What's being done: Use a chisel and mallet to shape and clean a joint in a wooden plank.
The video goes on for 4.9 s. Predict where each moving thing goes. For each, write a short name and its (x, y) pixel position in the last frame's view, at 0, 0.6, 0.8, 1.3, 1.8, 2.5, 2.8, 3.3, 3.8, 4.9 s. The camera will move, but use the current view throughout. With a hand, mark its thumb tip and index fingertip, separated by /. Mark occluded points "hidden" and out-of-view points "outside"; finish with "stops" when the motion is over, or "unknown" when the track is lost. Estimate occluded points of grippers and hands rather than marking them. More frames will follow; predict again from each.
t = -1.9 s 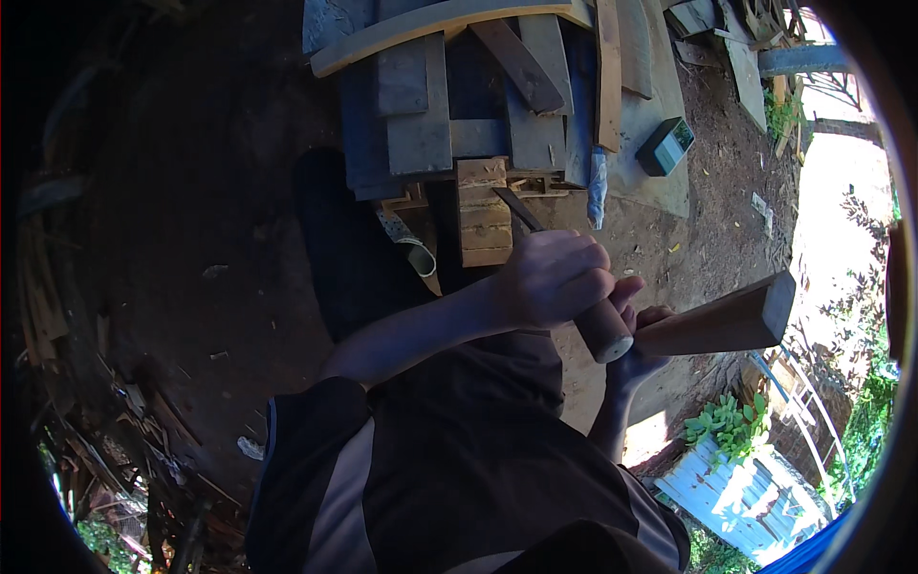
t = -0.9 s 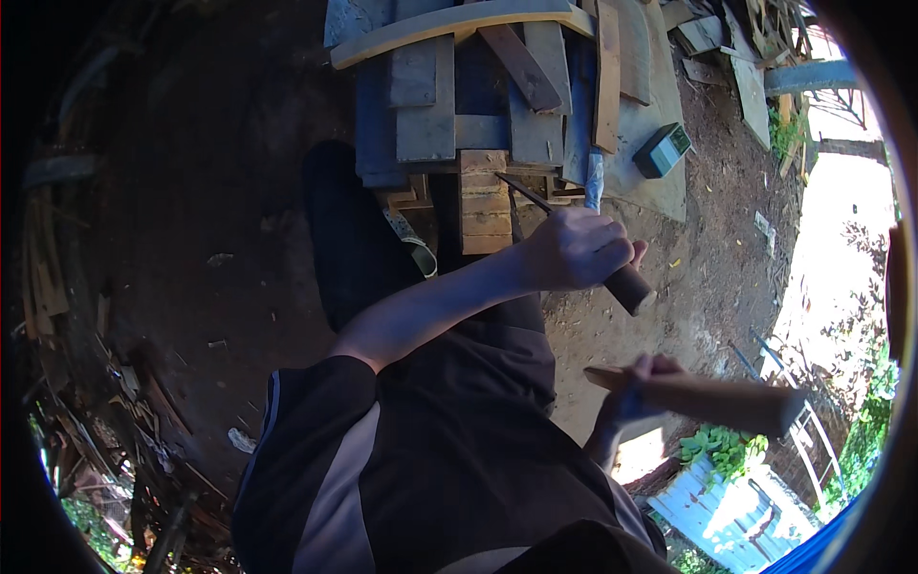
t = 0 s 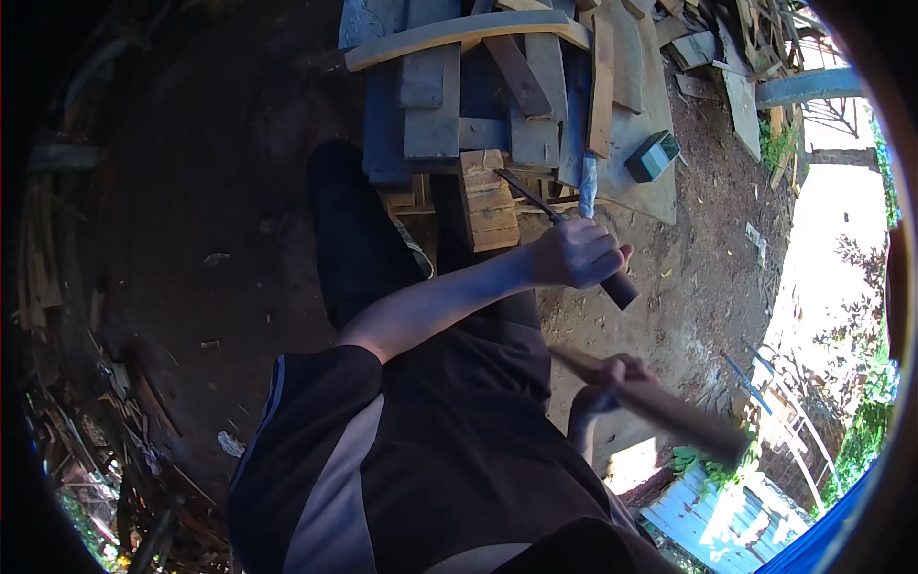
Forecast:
wood-handled chisel: (567, 232) (568, 229) (574, 233) (570, 199) (565, 208) (561, 204) (565, 206) (562, 207) (559, 208) (561, 200)
tapered wooden mallet: (653, 403) (642, 348) (668, 399) (666, 364) (660, 348) (712, 365) (699, 347) (688, 340) (686, 337) (672, 285)
left hand: (627, 253)/(604, 261) (631, 248)/(611, 256) (628, 257)/(609, 265) (637, 197)/(610, 204) (628, 198)/(603, 213) stops
right hand: (651, 374)/(647, 373) (624, 349)/(628, 357) (647, 358)/(646, 361) (631, 345)/(632, 353) (618, 327)/(619, 336) (674, 328)/(679, 333) (653, 318)/(662, 326) (641, 315)/(646, 326) (638, 314)/(644, 323) (662, 323)/(668, 323)

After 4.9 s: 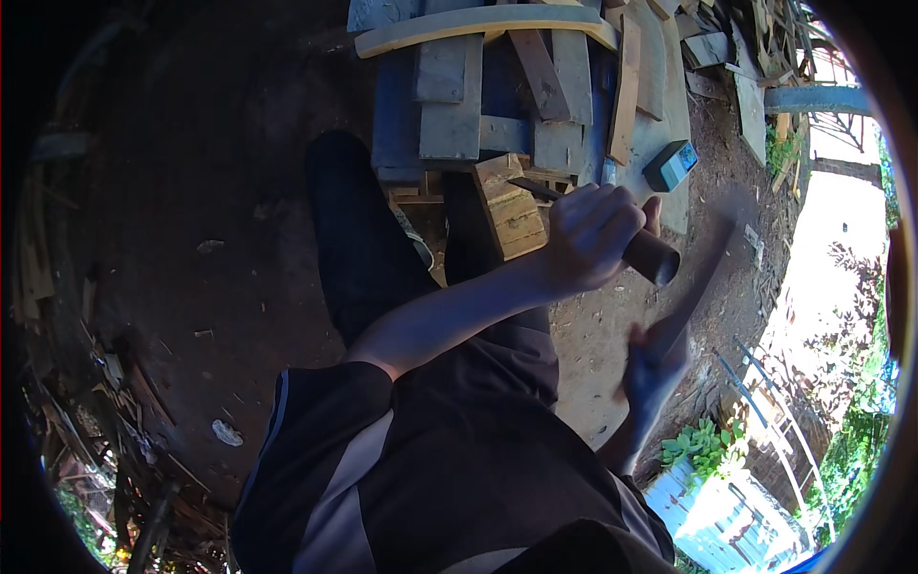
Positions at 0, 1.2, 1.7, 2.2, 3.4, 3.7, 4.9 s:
wood-handled chisel: (590, 220) (574, 259) (542, 326) (531, 289) (544, 261) (546, 259) (566, 245)
tapered wooden mallet: (686, 304) (699, 352) (586, 240) (584, 213) (587, 218) (599, 219) (747, 305)
left hand: (653, 207)/(628, 224) (631, 287)/(608, 293) (598, 370)/(571, 371) (593, 330)/(569, 322) (607, 295)/(583, 290) (612, 290)/(587, 286) (643, 261)/(613, 256)
right hand: (673, 341)/(678, 341) (667, 327)/(665, 340) (561, 280)/(591, 291) (554, 255)/(585, 269) (563, 262)/(592, 272) (570, 260)/(596, 274) (676, 283)/(686, 296)

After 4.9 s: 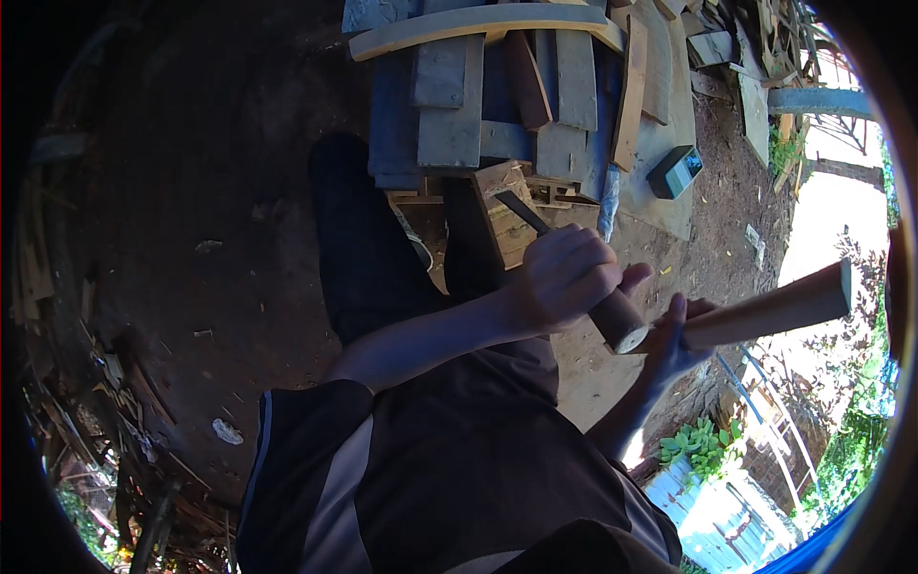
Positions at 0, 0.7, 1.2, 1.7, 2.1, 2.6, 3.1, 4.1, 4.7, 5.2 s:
wood-handled chisel: (567, 261) (566, 267) (563, 271) (569, 270) (565, 254) (567, 276) (572, 269) (579, 250) (580, 254) (597, 232)
tapered wooden mallet: (746, 319) (664, 417) (645, 356) (636, 354) (676, 377) (685, 321) (714, 414) (712, 405) (717, 389) (730, 449)
left hand: (644, 278)/(614, 274) (637, 285)/(610, 287) (629, 301)/(603, 309) (627, 298)/(608, 307) (617, 279)/(599, 290) (629, 304)/(600, 311) (631, 284)/(611, 293) (641, 264)/(616, 278) (642, 262)/(620, 276) (659, 236)/(637, 252)
right hand: (676, 294)/(685, 308) (639, 361)/(660, 371) (618, 378)/(628, 380) (609, 360)/(626, 366) (637, 360)/(650, 361) (640, 327)/(662, 314) (669, 411)/(685, 365) (677, 386)/(669, 383) (679, 368)/(673, 365) (737, 428)/(728, 411)

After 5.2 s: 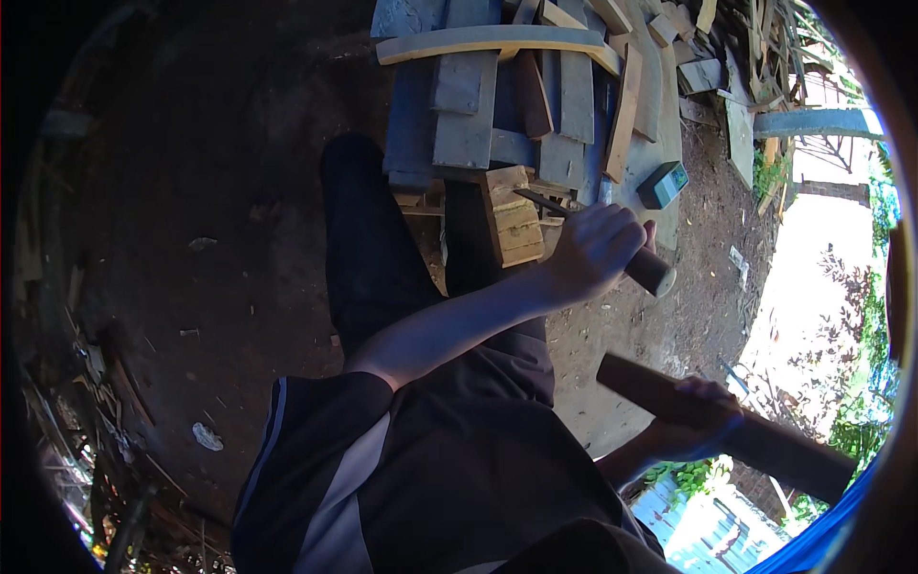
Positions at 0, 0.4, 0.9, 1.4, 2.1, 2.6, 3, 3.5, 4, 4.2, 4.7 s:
wood-handled chisel: (591, 230) (584, 237) (578, 248) (571, 250) (573, 248) (570, 249) (564, 240) (571, 257) (576, 252) (574, 255) (578, 247)
tapered wooden mallet: (729, 428) (665, 350) (696, 385) (689, 356) (687, 425) (696, 402) (664, 387) (683, 349) (707, 378) (729, 415) (716, 401)
left hand: (647, 233)/(628, 246) (642, 242)/(621, 253) (629, 255)/(612, 269) (624, 250)/(606, 264) (624, 244)/(604, 259) (619, 251)/(602, 265) (617, 237)/(598, 244) (616, 256)/(600, 258) (637, 291)/(616, 274) (633, 282)/(612, 281) (649, 278)/(620, 274)
right hand: (733, 407)/(722, 392) (622, 356)/(624, 360) (671, 362)/(655, 366) (638, 341)/(633, 347) (639, 375)/(641, 363) (650, 366)/(652, 372) (610, 349)/(611, 349) (606, 324)/(642, 300) (618, 318)/(651, 304) (665, 381)/(680, 334) (672, 386)/(680, 370)

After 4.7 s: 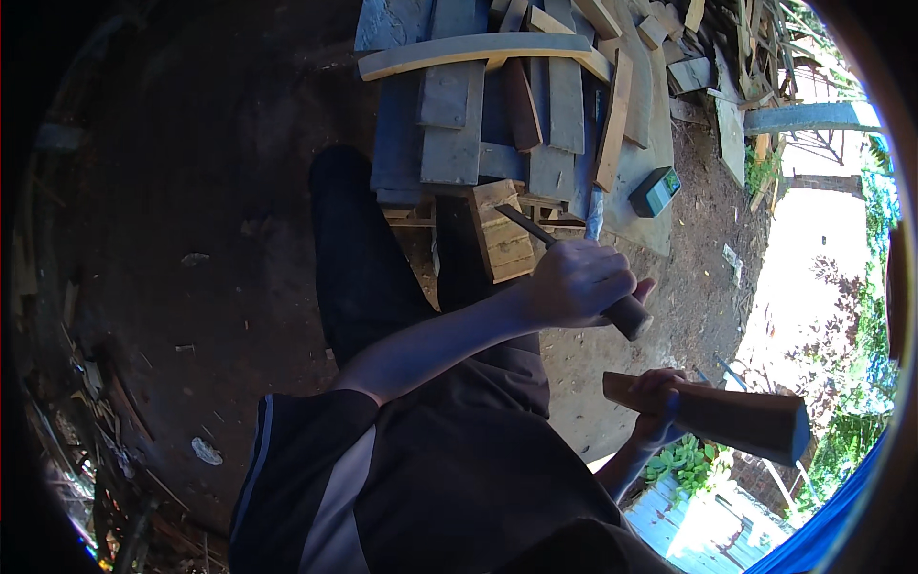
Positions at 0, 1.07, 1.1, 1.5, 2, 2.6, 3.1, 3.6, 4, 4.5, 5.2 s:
wood-handled chisel: (572, 263) (571, 259) (571, 259) (572, 260) (571, 264) (560, 247) (573, 256) (569, 266) (563, 270) (567, 271) (573, 261)
tapered wooden mallet: (711, 412) (689, 381) (699, 384) (696, 380) (693, 341) (672, 300) (710, 434) (702, 354) (709, 360) (704, 346) (697, 336)
left hand: (644, 293)/(616, 289) (644, 283)/(618, 280) (644, 283)/(619, 280) (643, 284)/(617, 282) (628, 290)/(607, 282) (619, 261)/(600, 254) (627, 273)/(609, 269) (623, 290)/(606, 284) (618, 289)/(601, 289) (622, 278)/(602, 280) (629, 278)/(610, 274)
right hand: (668, 398)/(676, 380) (639, 371)/(652, 368) (641, 374)/(651, 371) (635, 376)/(645, 369) (608, 330)/(652, 305) (660, 334)/(676, 318) (701, 409)/(689, 381) (653, 361)/(661, 356) (660, 360)/(665, 353) (655, 351)/(659, 344) (651, 346)/(651, 338)

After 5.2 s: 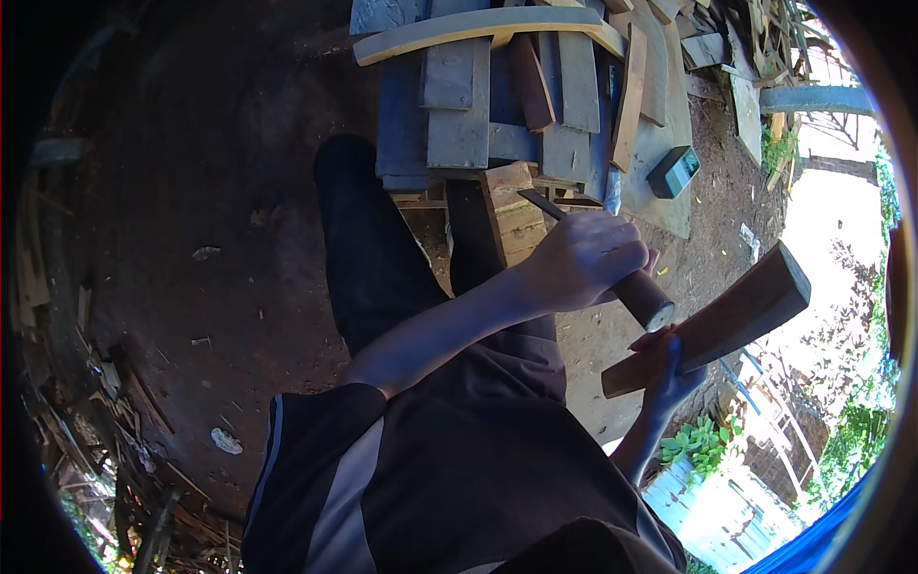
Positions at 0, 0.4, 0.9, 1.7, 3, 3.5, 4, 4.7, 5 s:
wood-handled chisel: (591, 247) (589, 246) (592, 254) (573, 281) (454, 224) (466, 195) (457, 208) (557, 321) (583, 309)
tapered wooden mallet: (717, 326) (716, 324) (671, 354) (725, 393) (600, 250) (587, 236) (584, 240) (596, 243) (615, 243)
wooden plank with sawn joint: (515, 215) (515, 215) (515, 215) (515, 215) (514, 208) (520, 189) (515, 197) (524, 195) (524, 195)
left hand: (649, 266)/(630, 262) (649, 266)/(628, 262) (645, 275)/(628, 276) (619, 313)/(605, 317) (497, 249)/(524, 212) (550, 183)/(497, 127) (543, 187)/(491, 146) (612, 371)/(584, 362) (632, 352)/(607, 344)
right hand: (670, 334)/(670, 325) (669, 331)/(669, 324) (630, 380)/(630, 378) (696, 371)/(689, 363) (586, 288)/(599, 296) (576, 277)/(592, 284) (573, 281)/(587, 286) (579, 276)/(594, 286) (595, 275)/(609, 284)

